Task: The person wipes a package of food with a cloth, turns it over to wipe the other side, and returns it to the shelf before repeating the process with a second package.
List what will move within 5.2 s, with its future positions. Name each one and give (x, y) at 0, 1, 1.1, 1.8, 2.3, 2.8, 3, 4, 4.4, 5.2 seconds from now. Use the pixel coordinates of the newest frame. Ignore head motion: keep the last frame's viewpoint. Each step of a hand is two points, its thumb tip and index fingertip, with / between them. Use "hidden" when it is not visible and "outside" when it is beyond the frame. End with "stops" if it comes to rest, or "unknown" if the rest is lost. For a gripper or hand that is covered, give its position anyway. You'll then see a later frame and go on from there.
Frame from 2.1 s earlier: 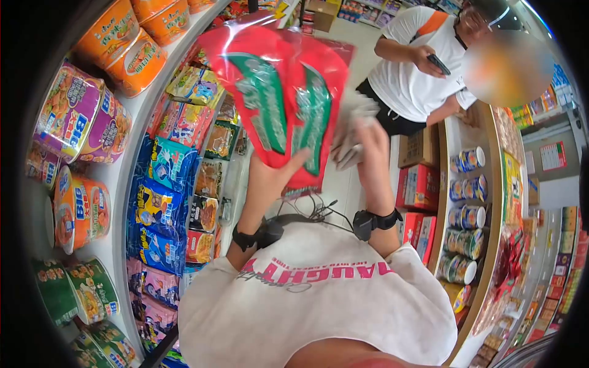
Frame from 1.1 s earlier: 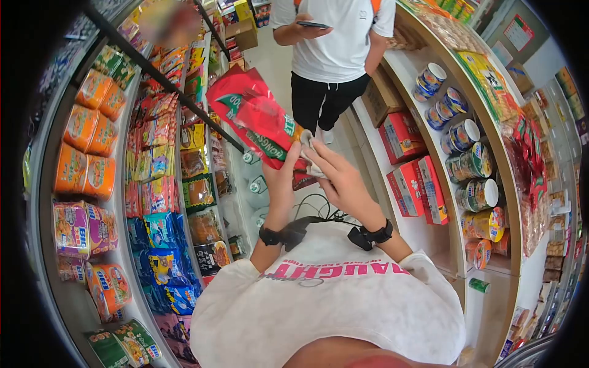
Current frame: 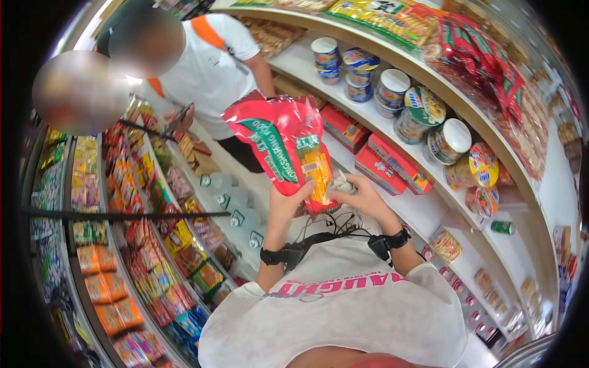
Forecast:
grey-white cleaning cloth: (341, 184) (323, 170) (325, 183) (528, 145) (523, 122) (413, 82) (344, 103) (378, 106) (382, 96) (413, 107)
red and green food package: (308, 155) (320, 145) (325, 146) (540, 106) (534, 121) stops
red and green food package: (267, 147) (271, 125) (274, 125) (292, 98) (318, 92) (360, 81) (362, 73) (378, 95) (390, 92) (380, 114)
red and green food package: hidden hidden hidden (320, 151) (344, 145) hidden hidden (353, 107) (358, 105) (349, 105)
left hand: (313, 185)/(304, 169) (299, 169)/(296, 154) (303, 171)/(301, 158) (324, 141)/(317, 130) (349, 131)/(339, 119) (381, 131)/(370, 107) (371, 144)/(360, 110) (365, 158)/(364, 126) (363, 159)/(362, 126) (361, 159)/(355, 127)
right hand: (331, 193)/(330, 186) (320, 169)/(323, 169) (308, 187)/(318, 177) (519, 134)/(527, 139) (524, 128)/(528, 122) (405, 102)/(415, 67) (356, 130)/(352, 93) (371, 112)/(378, 99) (375, 107)/(382, 88) (401, 107)/(403, 103)

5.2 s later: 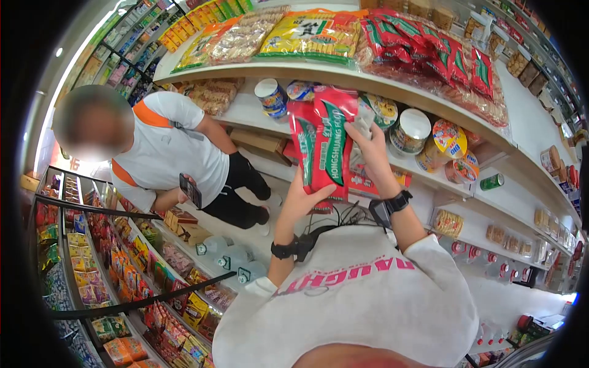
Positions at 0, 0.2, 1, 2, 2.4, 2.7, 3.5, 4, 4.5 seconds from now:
grey-white cleaning cloth: (363, 121) (386, 119) (264, 214) (295, 192) (351, 159) (499, 113) (418, 85) (314, 134) (275, 158)
red and green food package: (335, 141) (352, 124) (286, 179) (267, 196) (298, 159) (444, 47) (467, 68) stops
red and green food package: (305, 143) (295, 153) (223, 176) (214, 209) (242, 186) (269, 164) (312, 123) (292, 154) (278, 162)
left hand: (333, 188)/(318, 160) (319, 176)/(304, 158) (248, 203)/(263, 187) (218, 221)/(232, 212) (251, 195)/(253, 188) (282, 172)/(274, 163) (329, 145)/(317, 131) (298, 183)/(286, 161) (295, 191)/(279, 164)
right hand: (351, 127)/(352, 121) (368, 116)/(372, 114) (274, 221)/(257, 209) (291, 168)/(288, 178) (335, 155)/(340, 150) (486, 97)/(491, 93) (417, 85)/(413, 79) (302, 115)/(300, 120) (270, 159)/(263, 131)

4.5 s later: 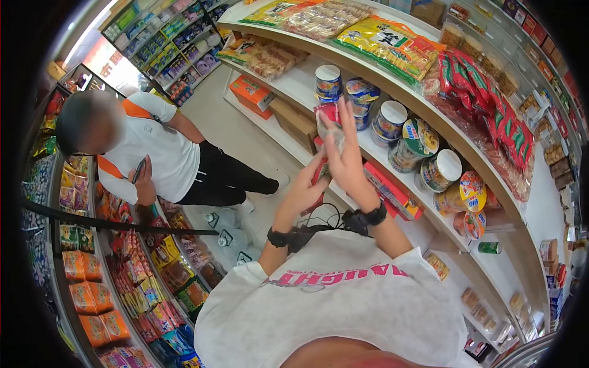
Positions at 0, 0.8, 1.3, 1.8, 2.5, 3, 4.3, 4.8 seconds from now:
grey-white cleaning cloth: (331, 136) (308, 160) (289, 171) (288, 190) (379, 161) (492, 178) (269, 255) (204, 302)
red and green food package: (325, 143) (286, 125) (246, 160) (253, 160) (330, 120) (485, 120) hidden hidden
left hand: (329, 177)/(325, 145) (284, 154)/(266, 140) (241, 158)/(265, 141) (282, 170)/(282, 164) (351, 155)/(343, 139) (459, 158)/(460, 151) (273, 273)/(261, 252) (208, 312)/(204, 308)
right hand: (327, 136)/(331, 108) (291, 174)/(291, 158) (282, 185)/(285, 181) (292, 202)/(290, 191) (366, 169)/(369, 164) (479, 171)/(485, 165) (270, 258)/(271, 255) (207, 305)/(206, 301)

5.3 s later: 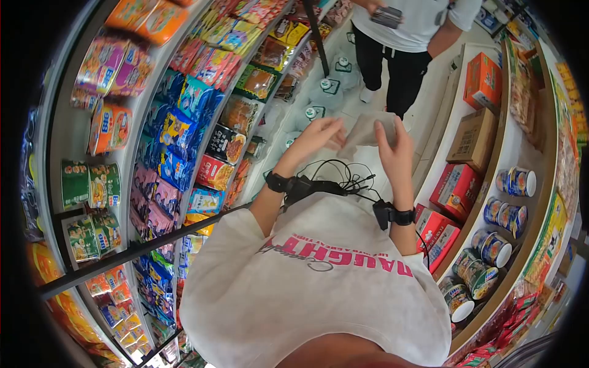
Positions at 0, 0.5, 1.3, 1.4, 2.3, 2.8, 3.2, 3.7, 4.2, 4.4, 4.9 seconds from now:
grey-white cleaning cloth: (373, 130) (381, 135) (298, 100) (291, 98) (334, 77) (304, 97) (326, 117) (309, 138) (302, 147) (304, 150) (313, 157)
left hand: (342, 121)/(346, 133) (363, 132)/(368, 129) (279, 78)/(295, 75) (271, 74)/(289, 68) (294, 78)/(314, 90) (296, 90)/(310, 85) (309, 105)/(318, 106) (283, 128)/(286, 127) (267, 124)/(267, 122) (262, 121)/(265, 121) (259, 119)/(262, 123)
right hand: (377, 125)/(386, 120) (367, 166)/(366, 152) (320, 122)/(330, 108) (315, 118)/(321, 101) (334, 92)/(338, 86) (309, 98)/(324, 84) (330, 111)/(329, 114) (309, 132)/(313, 139) (304, 144)/(304, 148) (308, 147)/(307, 150) (317, 153)/(317, 156)

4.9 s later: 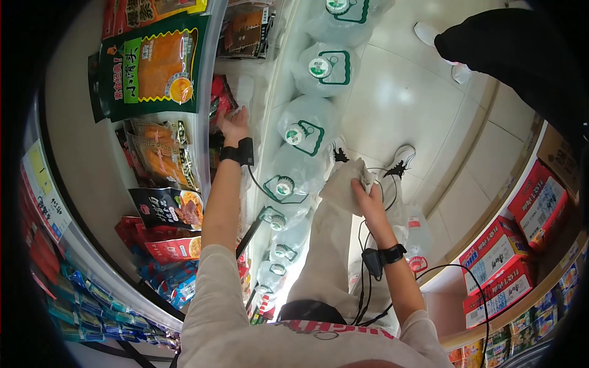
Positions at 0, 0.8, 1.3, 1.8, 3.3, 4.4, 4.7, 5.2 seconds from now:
grey-white cleaning cloth: (347, 186) (347, 184) (328, 229) hidden hidden hidden hidden hidden
red and green food package: (221, 99) (228, 111) (234, 202) hidden hidden hidden hidden hidden
left hand: (222, 107)/(233, 107) (230, 119)/(225, 112) (277, 223)/(273, 191) unknown
right hand: (354, 180)/(353, 176) (356, 178)/(351, 176) (304, 248)/(307, 223) unknown

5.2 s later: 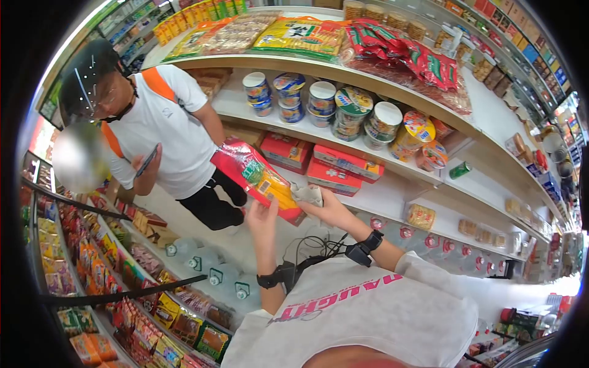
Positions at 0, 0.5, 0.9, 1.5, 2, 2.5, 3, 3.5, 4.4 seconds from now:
grey-white cleaning cloth: (306, 194) (356, 154) (414, 118) (443, 113) (462, 103) (464, 89) (267, 203) (236, 283) (256, 312)
red and green food package: (260, 180) (317, 126) (409, 79) (441, 78) (460, 67) (446, 59) hidden hidden hidden
left hand: (276, 200)/(271, 191) (322, 157)/(322, 152) (407, 134)/(408, 104) (441, 121)/(441, 97) (446, 90)/(451, 76) (387, 121)/(390, 112) (259, 270)/(257, 262) (238, 316)/(242, 312) (251, 336)/(248, 336)
right hand: (302, 204)/(300, 194) (360, 149)/(349, 148) (412, 112)/(399, 117) (440, 106)/(434, 106) (453, 96)/(452, 97) (465, 82)/(466, 81) (264, 188)/(256, 189) (227, 282)/(228, 276) (254, 312)/(258, 312)

